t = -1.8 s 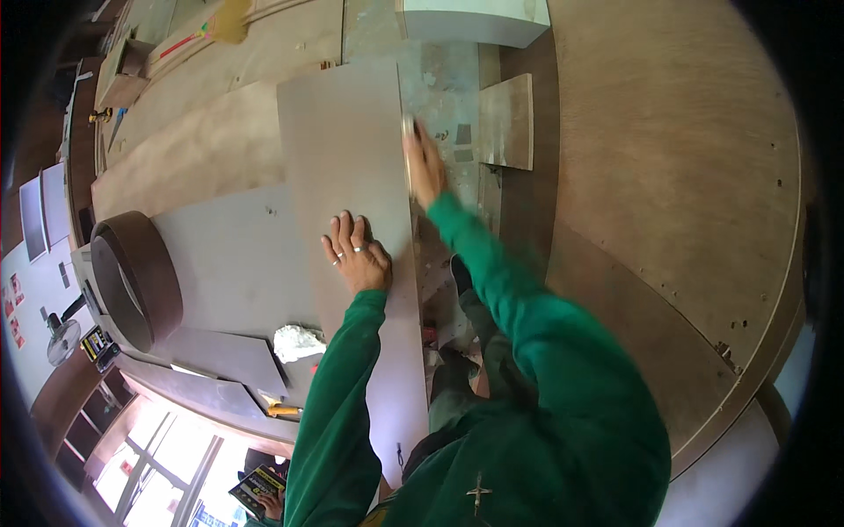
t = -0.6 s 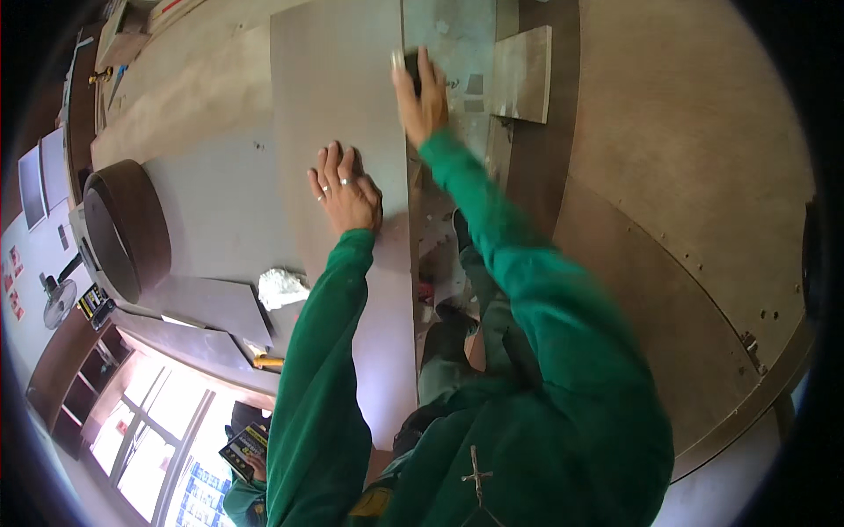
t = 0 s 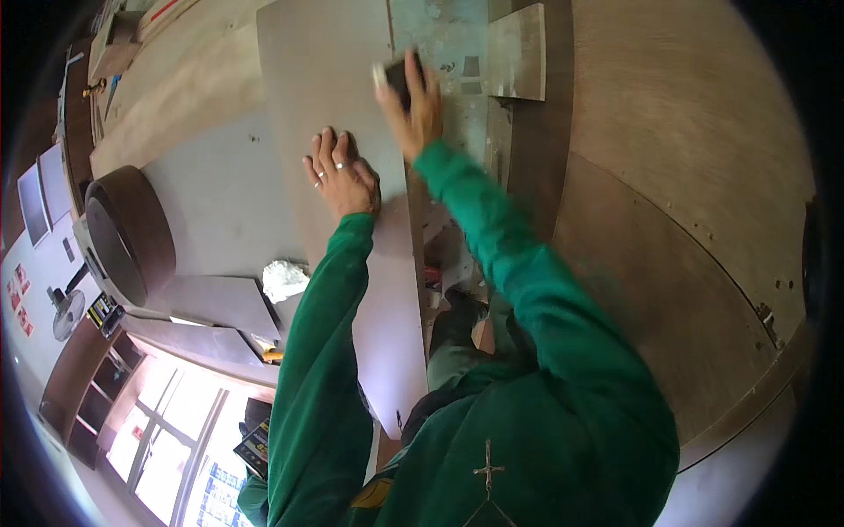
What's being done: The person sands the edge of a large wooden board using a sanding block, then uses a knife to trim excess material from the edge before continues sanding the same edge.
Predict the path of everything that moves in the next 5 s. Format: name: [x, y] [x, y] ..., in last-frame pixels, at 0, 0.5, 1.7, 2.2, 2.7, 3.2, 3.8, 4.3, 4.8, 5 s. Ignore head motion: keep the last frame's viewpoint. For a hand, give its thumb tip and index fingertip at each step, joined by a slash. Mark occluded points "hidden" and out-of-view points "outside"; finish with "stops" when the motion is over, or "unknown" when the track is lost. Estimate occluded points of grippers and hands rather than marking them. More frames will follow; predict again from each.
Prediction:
dark square sanding block: [398, 80] [406, 143] [438, 161] [260, 211] [262, 197] stops
left hand: [354, 163]/[345, 133] [351, 164]/[343, 133] [350, 165]/[340, 136] [370, 158]/[352, 134] [363, 158]/[354, 130] [349, 161]/[345, 136] [350, 356]/[344, 349] [401, 404]/[398, 401] [409, 422]/[404, 419] [374, 421]/[365, 417]
right hand: [379, 93]/[411, 56] [391, 159]/[422, 119] [425, 179]/[439, 144] [254, 234]/[229, 208] outside [314, 88]/[300, 50] [363, 240]/[343, 221] [442, 410]/[426, 412] [415, 379]/[400, 378] [380, 400]/[381, 392]

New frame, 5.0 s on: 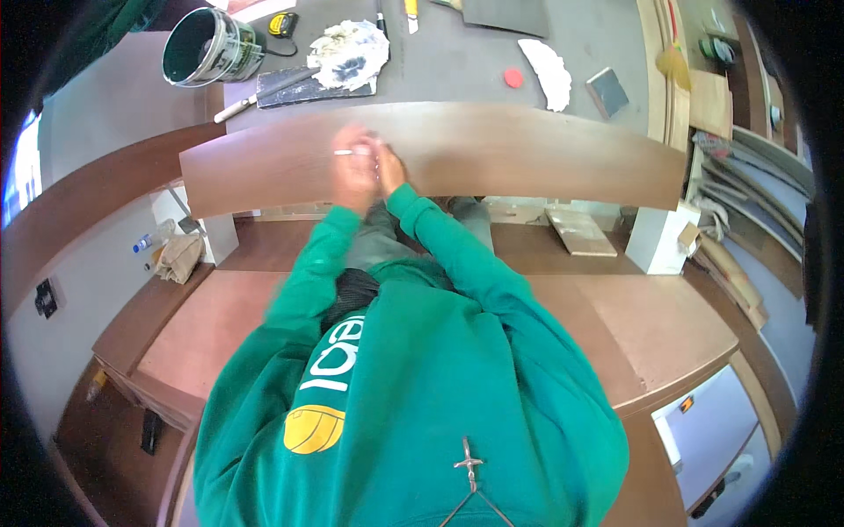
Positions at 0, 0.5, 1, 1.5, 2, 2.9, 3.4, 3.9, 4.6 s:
left hand: [361, 141]/[358, 125] [510, 156]/[507, 134] [291, 204]/[273, 203] [338, 159]/[320, 139] [239, 196]/[222, 186] [376, 177]/[374, 151] [386, 216]/[380, 207] [442, 200]/[437, 191] [349, 118]/[346, 109]
right hand: [373, 143]/[357, 138] [573, 144]/[560, 136] [519, 98]/[508, 87] [402, 140]/[402, 121] [401, 161]/[401, 145] [422, 125]/[381, 129] [558, 182]/[559, 171] [629, 194]/[630, 188] [603, 238]/[600, 233]

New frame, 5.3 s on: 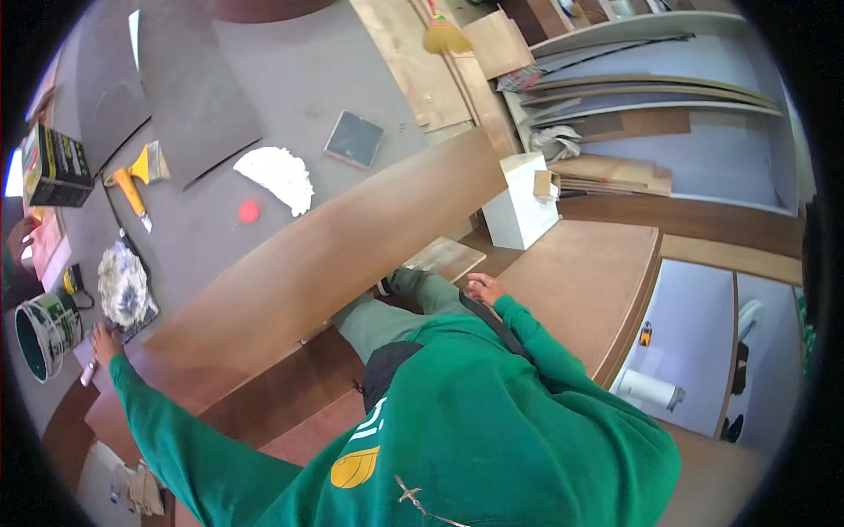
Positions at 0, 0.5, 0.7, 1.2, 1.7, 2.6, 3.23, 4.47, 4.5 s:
long metal file with pale handle: [100, 353] [70, 363] [95, 349] [436, 216] [483, 127] [481, 142] [480, 140] [472, 144] [470, 145]
left hand: [109, 330]/[99, 321] [54, 373]/[53, 383] [72, 386]/[76, 401] [395, 189]/[381, 185] [451, 143]/[443, 131] [456, 118]/[461, 120] [449, 122]/[466, 123] [434, 127]/[451, 134] [431, 129]/[449, 135]
right hand: [469, 282]/[466, 276] [458, 283]/[456, 276] [444, 267]/[441, 259] [444, 240]/[442, 208] [484, 155]/[481, 153] [493, 161]/[487, 150] [498, 156]/[491, 143] [490, 164]/[487, 146] [488, 166]/[484, 148]

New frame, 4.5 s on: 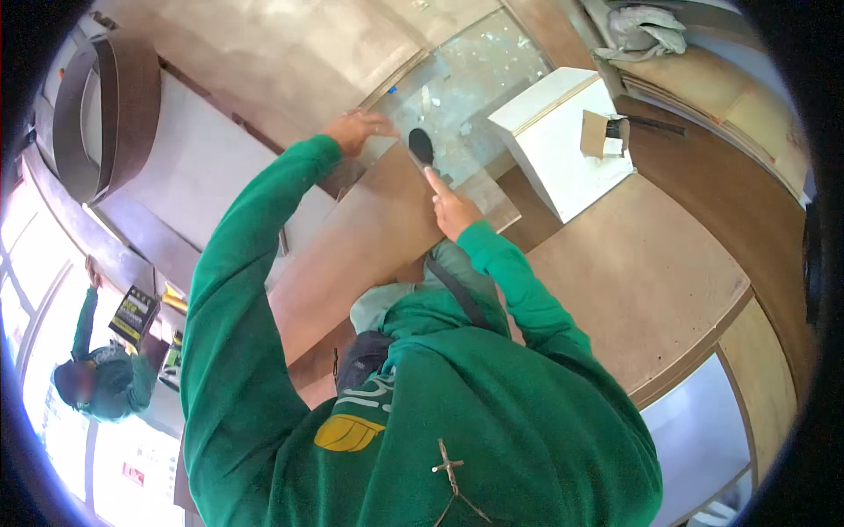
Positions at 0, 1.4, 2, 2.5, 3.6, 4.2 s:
long metal file with pale handle: [414, 155] [434, 173] [448, 196] [449, 190] [459, 203] [476, 192]
left hand: [359, 146]/[391, 139] [440, 160]/[403, 165] [450, 184]/[412, 179] [466, 185]/[423, 177] [464, 194]/[432, 194] [453, 219]/[458, 207]
right hand: [432, 201]/[426, 169] [451, 204]/[443, 175] [457, 227]/[452, 200] [464, 228]/[460, 202] [473, 242]/[469, 214] [490, 232]/[487, 205]

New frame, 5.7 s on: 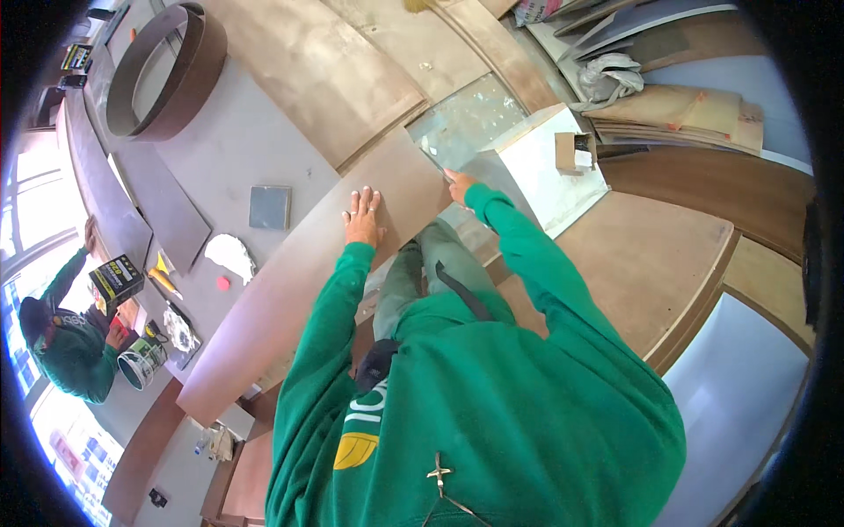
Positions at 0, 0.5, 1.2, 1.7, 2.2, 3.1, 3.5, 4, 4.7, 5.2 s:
long metal file with pale handle: [434, 161] [425, 164] [422, 155] [434, 156] [436, 161] [456, 164] [482, 169] [516, 125] [446, 54] [421, 96]
right hand: [449, 192]/[446, 174] [440, 194]/[432, 170] [437, 193]/[431, 168] [446, 185]/[442, 163] [449, 190]/[445, 169] [468, 200]/[465, 180] [494, 192]/[493, 179] [524, 138]/[522, 136] [472, 57]/[469, 58] [418, 68]/[412, 66]

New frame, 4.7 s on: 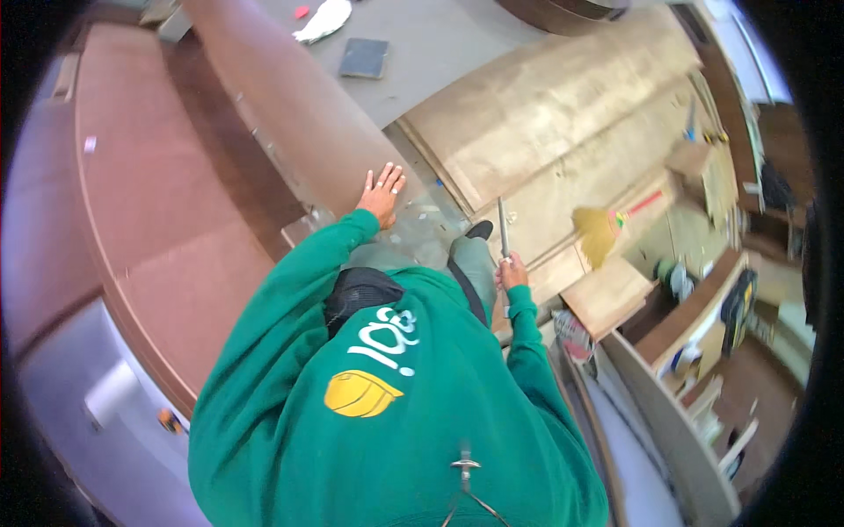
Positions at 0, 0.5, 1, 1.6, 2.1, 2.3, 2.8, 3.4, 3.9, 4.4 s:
long metal file with pale handle: [504, 233] [454, 208] [412, 195] [408, 185] [411, 173] [411, 192] [414, 182] [427, 173] [513, 150] [521, 198]
left hand: [390, 211]/[400, 174] [365, 223]/[364, 221] [371, 215]/[373, 204] [374, 224]/[371, 205] [376, 212]/[371, 193] [380, 225]/[373, 208] [375, 216]/[373, 196] [390, 206]/[393, 190] [411, 182]/[418, 177] [382, 214]/[383, 213]
right hand: [501, 258]/[501, 255] [482, 206]/[486, 200] [423, 189]/[424, 181] [421, 183]/[418, 177] [427, 172]/[422, 165] [423, 188]/[418, 181] [430, 175]/[424, 169] [440, 171]/[435, 165] [536, 150]/[539, 143] [534, 214]/[537, 219]

